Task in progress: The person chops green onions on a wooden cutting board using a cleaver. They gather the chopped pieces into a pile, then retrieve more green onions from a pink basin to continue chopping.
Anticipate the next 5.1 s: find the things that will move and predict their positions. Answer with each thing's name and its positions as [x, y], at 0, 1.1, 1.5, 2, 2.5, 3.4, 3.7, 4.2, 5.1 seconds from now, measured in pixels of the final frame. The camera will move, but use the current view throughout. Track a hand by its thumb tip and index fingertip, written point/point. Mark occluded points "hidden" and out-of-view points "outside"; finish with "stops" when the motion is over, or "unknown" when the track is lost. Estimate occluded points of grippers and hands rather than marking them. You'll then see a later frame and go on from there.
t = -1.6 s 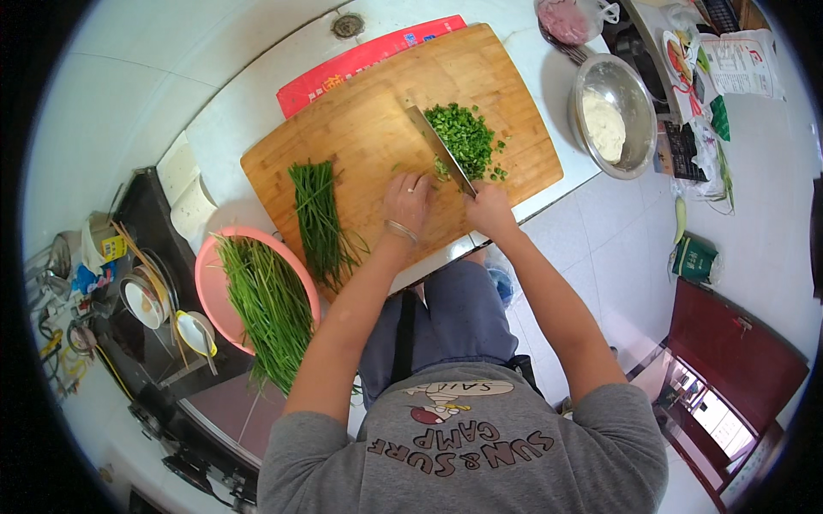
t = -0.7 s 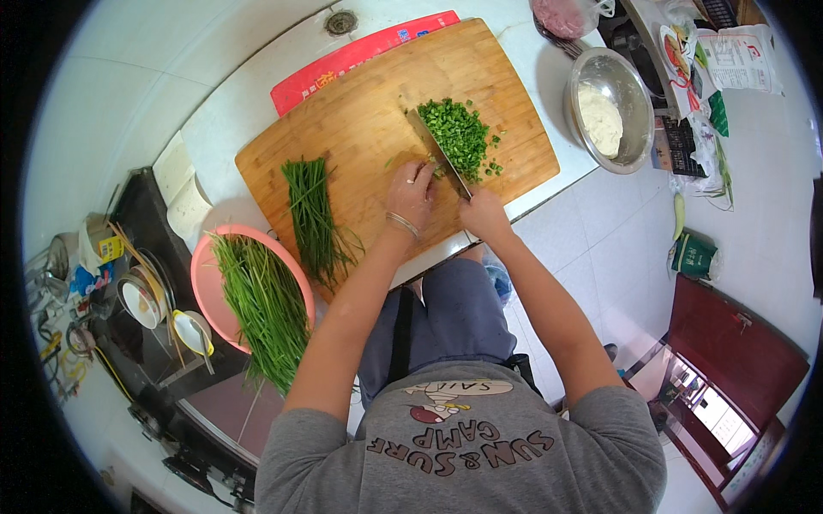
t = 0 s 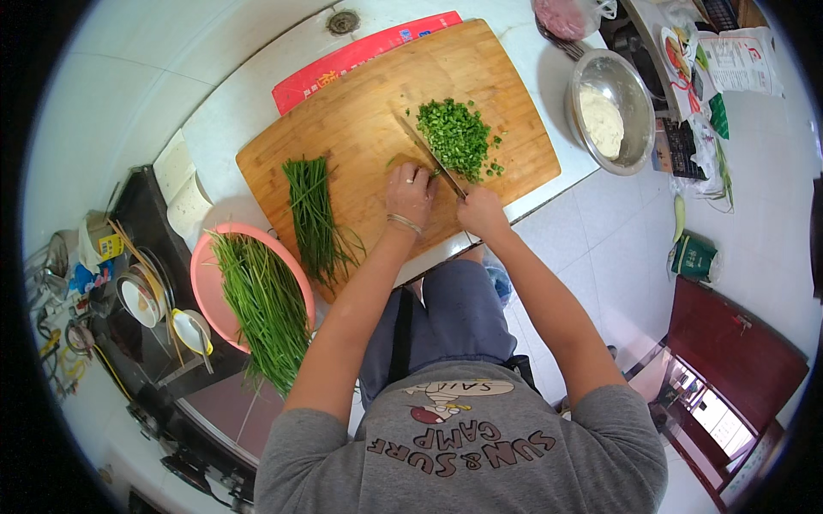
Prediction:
steel cleaver: [428, 155] [413, 140] [410, 155] [439, 138] [445, 144] [422, 140] [414, 142] [420, 132] [406, 140]
left hand: [433, 180]/[427, 174] [417, 187]/[415, 183] [412, 192]/[412, 183] [403, 173]/[401, 169] [407, 169]/[403, 168] [420, 177]/[420, 173] [416, 176]/[413, 170] [424, 163]/[422, 159] [419, 168]/[419, 162]
right hand: [462, 201]/[467, 201] [449, 188]/[451, 186] [446, 205]/[451, 203] [463, 189]/[467, 190] [469, 196]/[471, 195] [454, 186]/[455, 184] [454, 187]/[455, 186] [458, 181]/[462, 182] [449, 188]/[454, 187]

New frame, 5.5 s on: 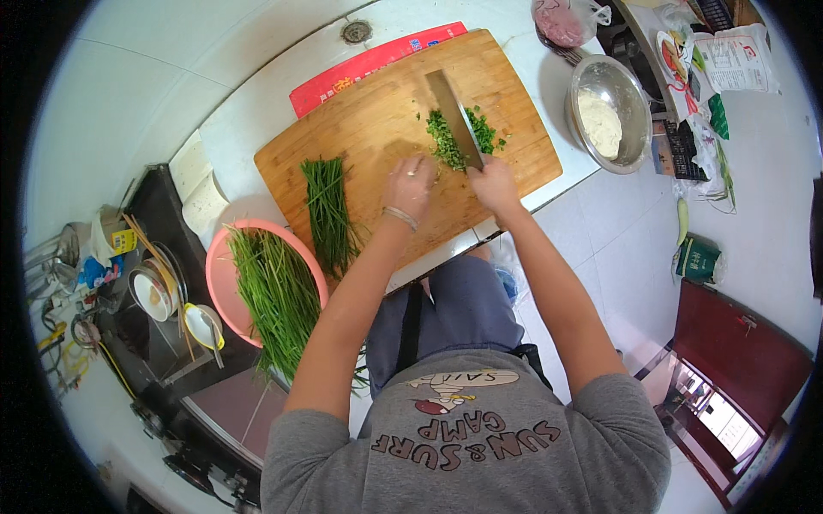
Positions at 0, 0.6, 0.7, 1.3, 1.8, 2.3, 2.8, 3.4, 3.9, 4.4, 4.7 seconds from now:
steel cleaver: [454, 117] [465, 146] [455, 153] [449, 146] [466, 139] [471, 144] [473, 152] [458, 150] [436, 146] [428, 148] [423, 142]
small bunch of green onions: [329, 213] [328, 202] [335, 200] [377, 195] [396, 191] [410, 181] [406, 184] [395, 189] stops
left hand: [428, 179]/[429, 162] [352, 186]/[298, 171] [350, 186]/[306, 167] [397, 181]/[390, 150] [439, 169]/[429, 141] [410, 143]/[407, 138] [395, 157]/[393, 147] [431, 178]/[431, 148] [436, 181]/[433, 152] [430, 184]/[429, 170] [429, 184]/[431, 169]
right hand: [473, 169]/[476, 171] [485, 198]/[489, 200] [482, 206]/[486, 209] [482, 189]/[487, 189] [485, 190]/[491, 193] [486, 193]/[494, 203] [489, 202]/[493, 206] [472, 193]/[481, 197] [463, 187]/[467, 188] [461, 192]/[461, 188] [449, 179]/[453, 180]

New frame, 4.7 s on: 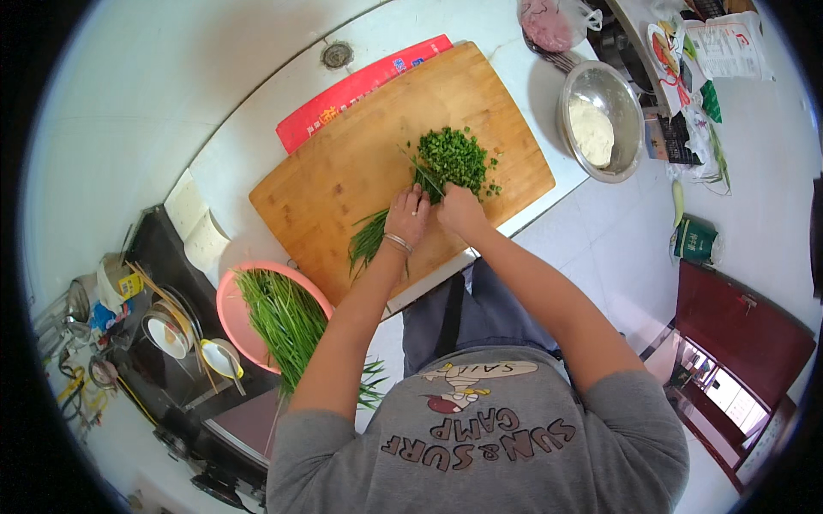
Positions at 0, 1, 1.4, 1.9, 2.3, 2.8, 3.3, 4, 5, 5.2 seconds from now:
steel cleaver: [414, 164] [418, 173] [432, 168] [424, 176] [409, 158] [434, 162] [423, 178] [404, 153] [413, 181] [416, 160]
right hand: [443, 201]/[448, 200] [452, 216]/[456, 212] [458, 213]/[462, 210] [459, 220]/[462, 217] [440, 203]/[444, 197] [455, 210]/[463, 212] [455, 219]/[459, 217] [435, 194]/[440, 192] [441, 214]/[444, 208] [443, 201]/[448, 196]

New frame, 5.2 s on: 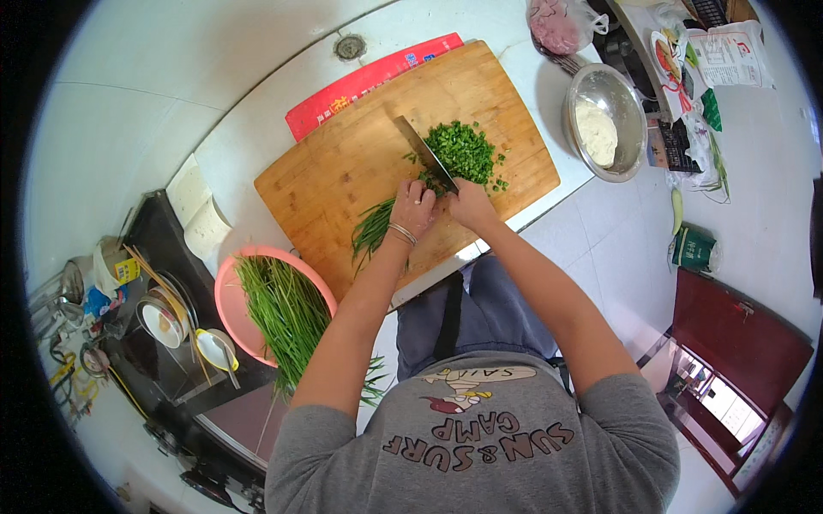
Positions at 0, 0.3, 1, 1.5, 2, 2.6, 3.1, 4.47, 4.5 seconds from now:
steel cleaver: [424, 152] [442, 153] [432, 163] [429, 153] [428, 165] [433, 165] [421, 173] stops
right hand: [450, 194]/[455, 189] [472, 198]/[472, 194] [465, 208]/[464, 203] [457, 193]/[459, 190] [464, 211]/[464, 205] [464, 206]/[467, 204] [458, 211]/[458, 206] stops

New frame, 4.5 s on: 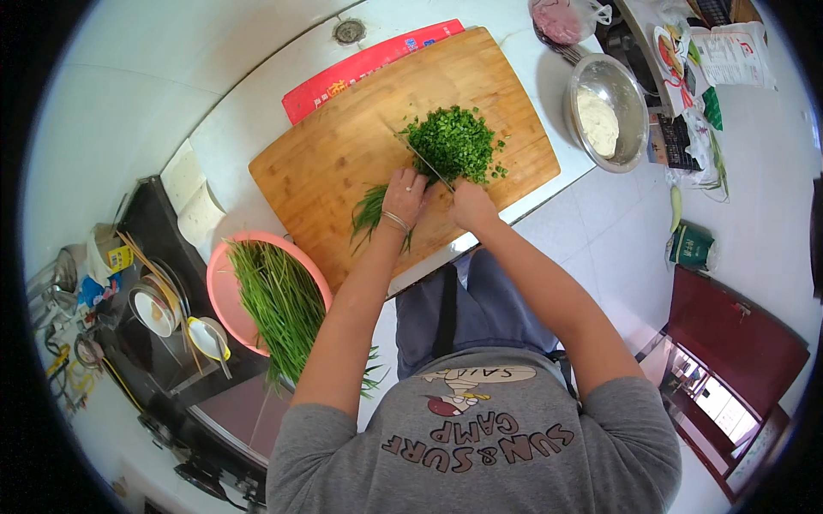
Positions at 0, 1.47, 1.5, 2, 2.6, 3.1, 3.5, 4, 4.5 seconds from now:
steel cleaver: [419, 157] [421, 155] [419, 155] [402, 134] [423, 160] [408, 145] [432, 168] [426, 169] [412, 160]
left hand: [431, 186]/[425, 180] [428, 188]/[428, 181] [427, 189]/[428, 181] [427, 191]/[430, 183] [429, 186]/[428, 179] [427, 192]/[430, 185] [426, 198]/[430, 187] [421, 195]/[428, 183] [419, 198]/[422, 190]
right hand: [456, 205]/[457, 199] [459, 200]/[461, 195] [459, 200]/[461, 196] [442, 177]/[444, 174] [460, 204]/[462, 200] [446, 194]/[448, 188] [466, 215]/[469, 211] [460, 214]/[461, 209] [446, 207]/[450, 203]

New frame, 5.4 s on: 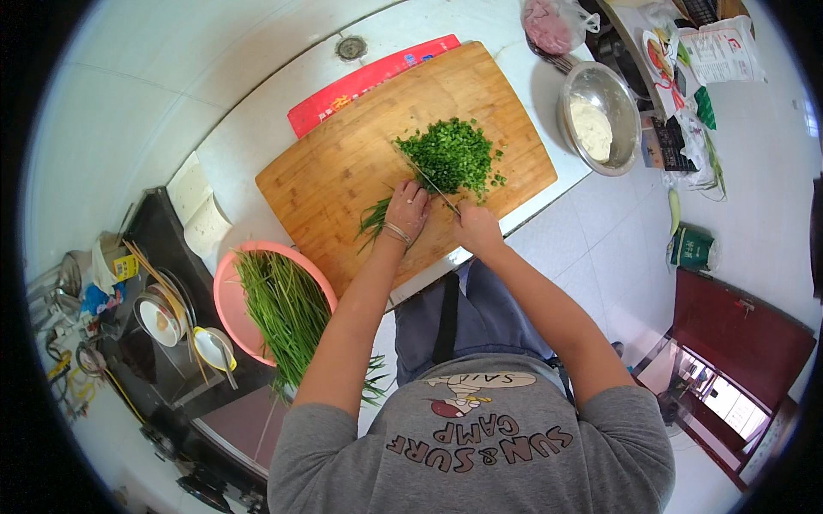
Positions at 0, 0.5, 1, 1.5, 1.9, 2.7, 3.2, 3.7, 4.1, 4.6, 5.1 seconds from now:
steel cleaver: [426, 177] [422, 176] [425, 149] [436, 177] [428, 178] [433, 173] [419, 173] [431, 164] [422, 176] [393, 144] [426, 176]
right hand: [457, 215]/[464, 216] [452, 215]/[456, 211] [456, 189]/[458, 188] [463, 217]/[467, 217] [460, 219]/[462, 218] [461, 215]/[466, 213] [451, 215]/[453, 211] [458, 208]/[462, 205] [455, 219]/[459, 214] [431, 188]/[435, 189] [455, 214]/[461, 212]

